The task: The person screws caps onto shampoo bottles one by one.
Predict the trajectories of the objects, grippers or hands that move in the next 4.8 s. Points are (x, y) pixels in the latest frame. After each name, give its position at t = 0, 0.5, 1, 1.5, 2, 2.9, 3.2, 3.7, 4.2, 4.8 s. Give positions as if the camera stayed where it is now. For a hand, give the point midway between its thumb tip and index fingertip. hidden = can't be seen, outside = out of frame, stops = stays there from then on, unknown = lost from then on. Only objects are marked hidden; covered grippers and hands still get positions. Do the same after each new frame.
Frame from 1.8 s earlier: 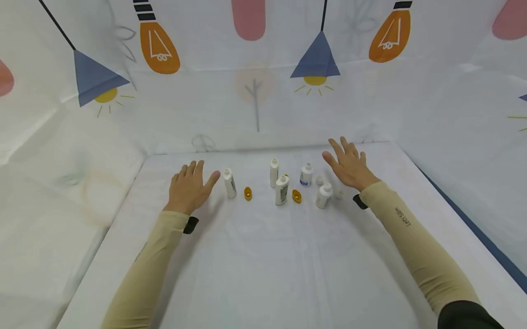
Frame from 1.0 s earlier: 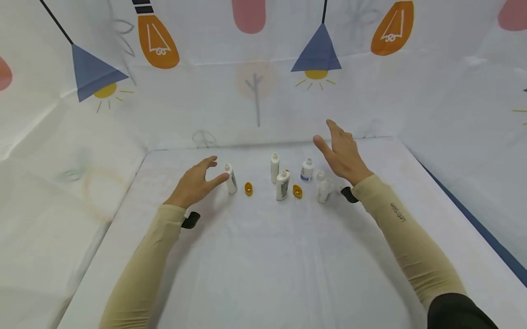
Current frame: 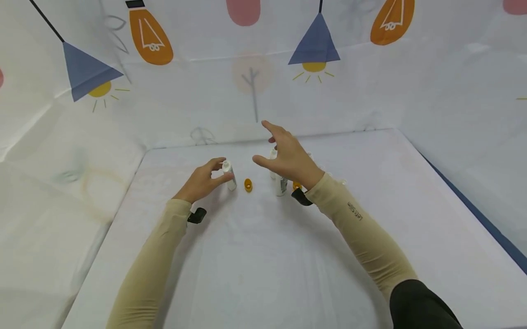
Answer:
white shampoo bottle: (230, 175) (230, 175) (230, 175) (229, 176) (230, 175) (220, 168) (226, 163) (239, 167) (243, 170) (244, 171)
yellow oval cap: (248, 185) (248, 185) (248, 185) (248, 185) (248, 184) (241, 166) (253, 157) (262, 157) (263, 161) (261, 164)
left hand: (229, 167) (229, 167) (231, 169) (232, 172) (232, 175) (223, 165) (227, 162) (240, 169) (244, 172) (248, 173)
right hand: (258, 139) (243, 162) (243, 178) (245, 183) (245, 185) (238, 166) (249, 157) (261, 159) (261, 163) (262, 168)

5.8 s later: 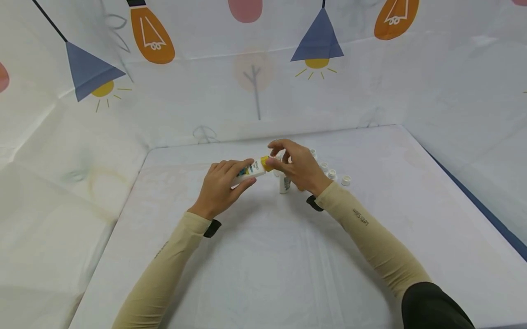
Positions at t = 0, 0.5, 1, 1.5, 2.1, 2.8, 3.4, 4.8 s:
right hand: (267, 157) (268, 162) (269, 165) (270, 168) (269, 164) (269, 167) (267, 170) (269, 173)

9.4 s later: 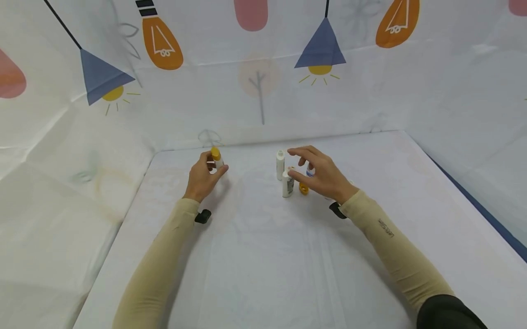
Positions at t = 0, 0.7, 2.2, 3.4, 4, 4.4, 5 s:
white shampoo bottle: (287, 184) (287, 184) (287, 184) (287, 184) (290, 183) (290, 183) (281, 174)
left hand: (220, 160) (223, 166) (278, 173) (286, 180) (291, 181) (291, 182) (282, 174)
right hand: (290, 164) (295, 166) (299, 183) (301, 190) (299, 193) (298, 191) (299, 186)

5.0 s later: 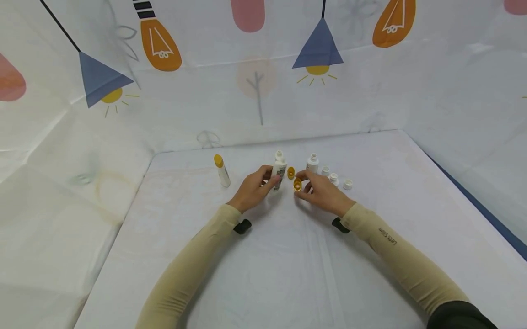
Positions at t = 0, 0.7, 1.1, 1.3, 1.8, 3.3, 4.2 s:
white shampoo bottle: (278, 174) (279, 177) (280, 183) (281, 185) (280, 188) stops
left hand: (280, 174) (279, 179) (280, 185) (281, 187) (281, 191) stops

